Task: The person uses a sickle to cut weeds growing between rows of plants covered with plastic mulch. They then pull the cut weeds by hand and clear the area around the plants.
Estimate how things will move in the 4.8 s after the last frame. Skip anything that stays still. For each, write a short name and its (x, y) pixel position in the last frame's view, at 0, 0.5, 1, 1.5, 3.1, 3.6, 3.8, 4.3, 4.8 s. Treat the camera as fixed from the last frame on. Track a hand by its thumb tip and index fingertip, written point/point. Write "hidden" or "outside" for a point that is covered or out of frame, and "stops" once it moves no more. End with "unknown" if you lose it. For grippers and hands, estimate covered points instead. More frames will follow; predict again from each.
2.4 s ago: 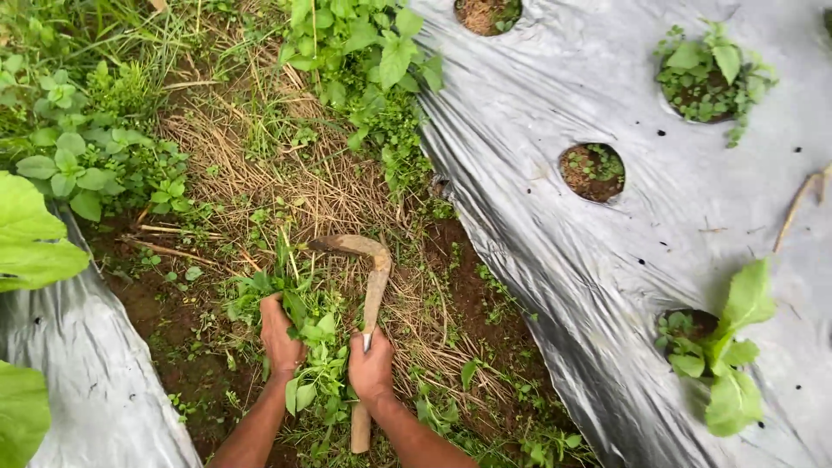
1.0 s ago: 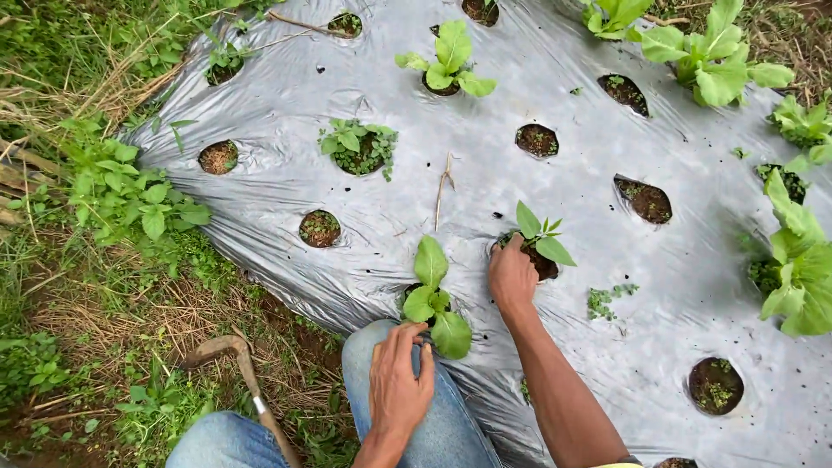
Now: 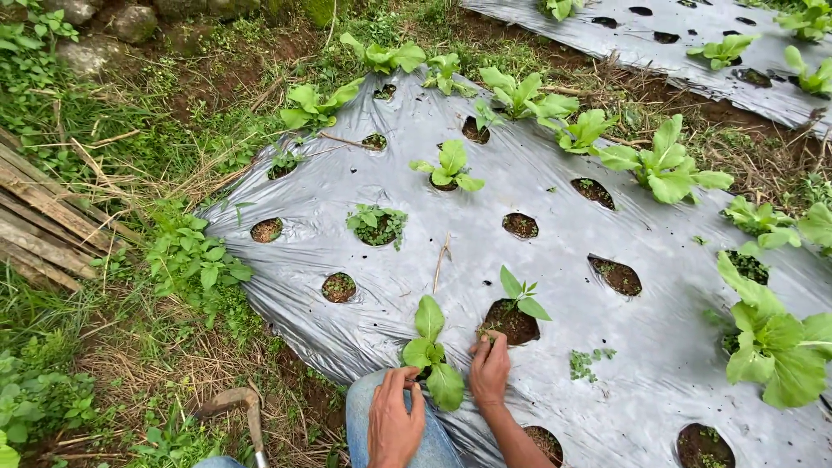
small-leaved weed clump: (376, 221) (376, 221) (376, 221) (370, 215) (378, 255) (349, 315) (334, 346) (306, 403) (299, 402)
tiny weed sprig: (486, 335) (467, 312) hidden hidden hidden hidden hidden hidden hidden
left hand: (415, 389)/(418, 375) (408, 358)/(393, 338) (429, 307)/(347, 309) (429, 305)/(347, 309) unknown
right hand: (489, 337)/(485, 337) (465, 314)/(464, 316) (388, 232)/(400, 218) (392, 225)/(398, 224) (367, 264)/(362, 284) unknown

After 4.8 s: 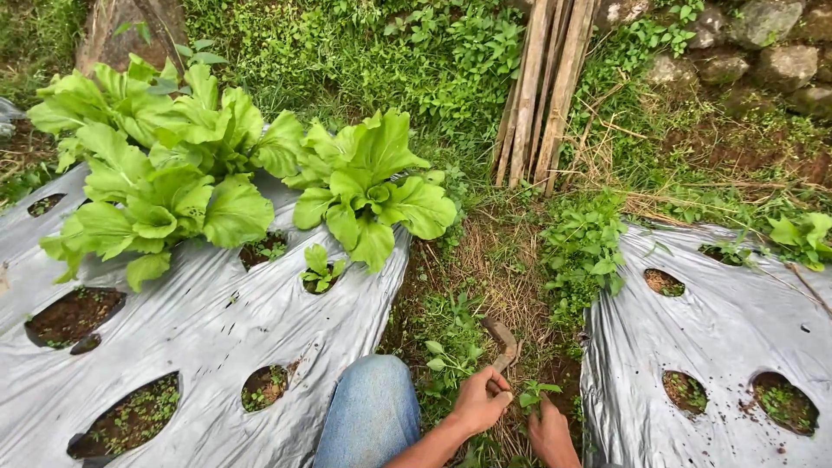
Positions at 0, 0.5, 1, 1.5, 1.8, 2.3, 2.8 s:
sickle with wooden handle: (501, 364) (496, 372) (499, 381) (488, 385) (486, 384) (514, 367) (541, 358)
left hand: (508, 398)/(507, 390) (485, 418)/(494, 408) (459, 405)/(464, 393) (440, 400)/(448, 392) (444, 392)/(451, 387) (461, 362)/(464, 359) (461, 361)/(464, 356)
right hand: (533, 411)/(537, 394) (494, 407)/(501, 395) (468, 420)/(474, 416) (448, 409)/(463, 422) (456, 393)/(454, 409) (480, 370)/(483, 369) (503, 359)/(507, 361)

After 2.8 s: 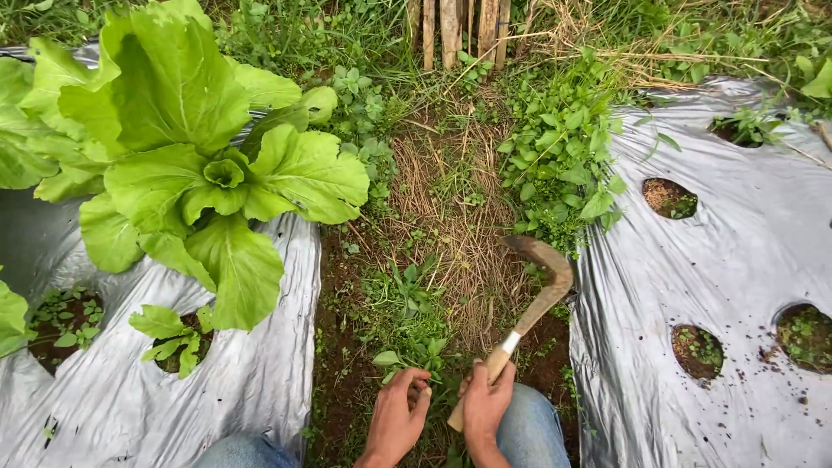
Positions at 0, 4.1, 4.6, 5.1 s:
sickle with wooden handle: (523, 326) (448, 321) stops
right hand: (479, 363)/(484, 361) (527, 257)/(529, 215) (509, 257)/(510, 250) (521, 214)/(512, 207)

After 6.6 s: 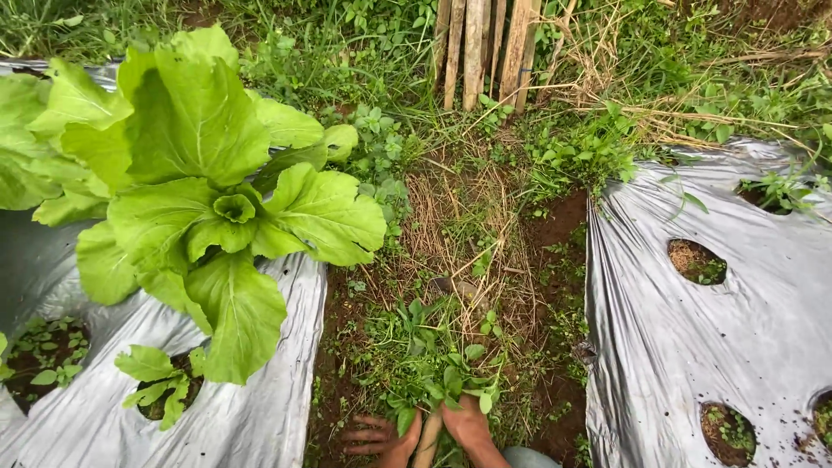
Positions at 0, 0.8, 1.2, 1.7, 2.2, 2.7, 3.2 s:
sickle with wooden handle: (443, 374) (443, 374) (453, 343) (472, 308) (560, 276) (611, 260) (615, 223)
left hand: (418, 429)/(404, 414) (446, 402)/(365, 413) (441, 408)/(360, 413) (362, 463)/(347, 462) (371, 438)/(347, 438) (444, 372)/(373, 358) (446, 313)/(378, 324)
right hand: (440, 398)/(454, 405) (444, 372)/(461, 384) (441, 378)/(451, 388) (459, 362)/(458, 353) (533, 321)/(526, 331) (582, 282)/(570, 279) (573, 232)/(565, 233)

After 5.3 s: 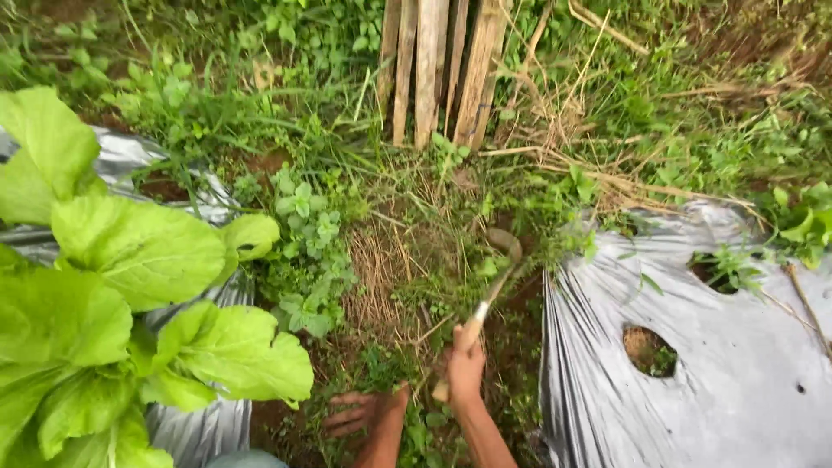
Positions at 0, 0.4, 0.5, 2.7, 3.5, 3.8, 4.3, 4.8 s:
sickle with wooden handle: (489, 299) (484, 306) (478, 367) (498, 438) (689, 456) outside (462, 252) (434, 229)
left hand: (413, 362)/(336, 381) (410, 386)/(340, 397) (406, 406)/(343, 383) (384, 351)/(360, 335) (427, 377)/(411, 343) (419, 370)/(398, 340) (392, 322)/(399, 337) (299, 290)/(259, 263)
right hand: (475, 299)/(468, 303) (460, 355)/(450, 373) (447, 411)/(465, 412) outside unknown

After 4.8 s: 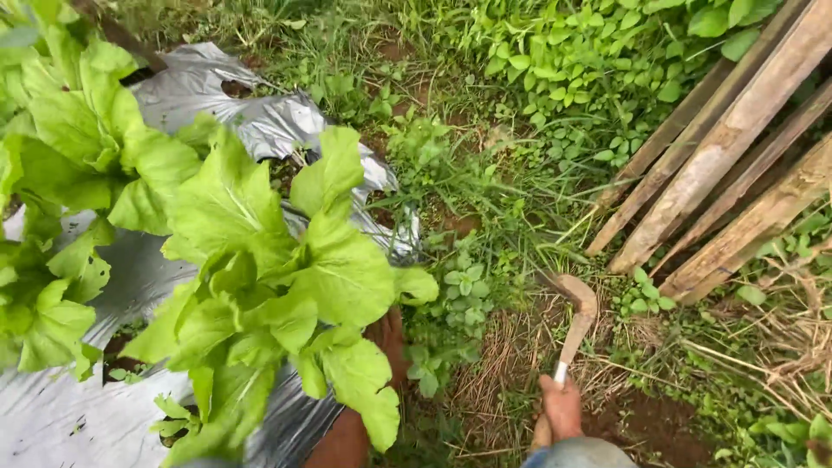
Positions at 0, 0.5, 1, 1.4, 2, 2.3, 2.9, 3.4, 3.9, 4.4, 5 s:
sickle with wooden handle: (568, 354) (561, 353) (528, 325) (528, 330) (513, 364) (498, 381) (566, 334) (526, 386) (530, 395) (543, 364) (580, 379)
gray-green round-leaved weed bunch: (458, 306) (458, 306) (464, 322) (456, 330) (448, 353) (452, 372) (481, 431) (493, 460) outside outside (504, 435)
left hand: (414, 336)/(399, 297) (473, 331)/(467, 287) (464, 317)/(466, 311) (462, 332)/(468, 326) (452, 366)/(451, 362) (455, 381)/(453, 378) (470, 457)/(465, 448) outside outside outside (488, 451)/(482, 439)
right hand: (540, 377)/(544, 380) (537, 376)/(541, 375) (505, 355)/(503, 351) (500, 352)/(498, 352) (498, 389)/(498, 390) (490, 413)/(491, 415) (534, 368)/(535, 370) (517, 423)/(519, 422) (522, 425)/(524, 414) (523, 396)/(524, 391) (548, 405)/(551, 406)

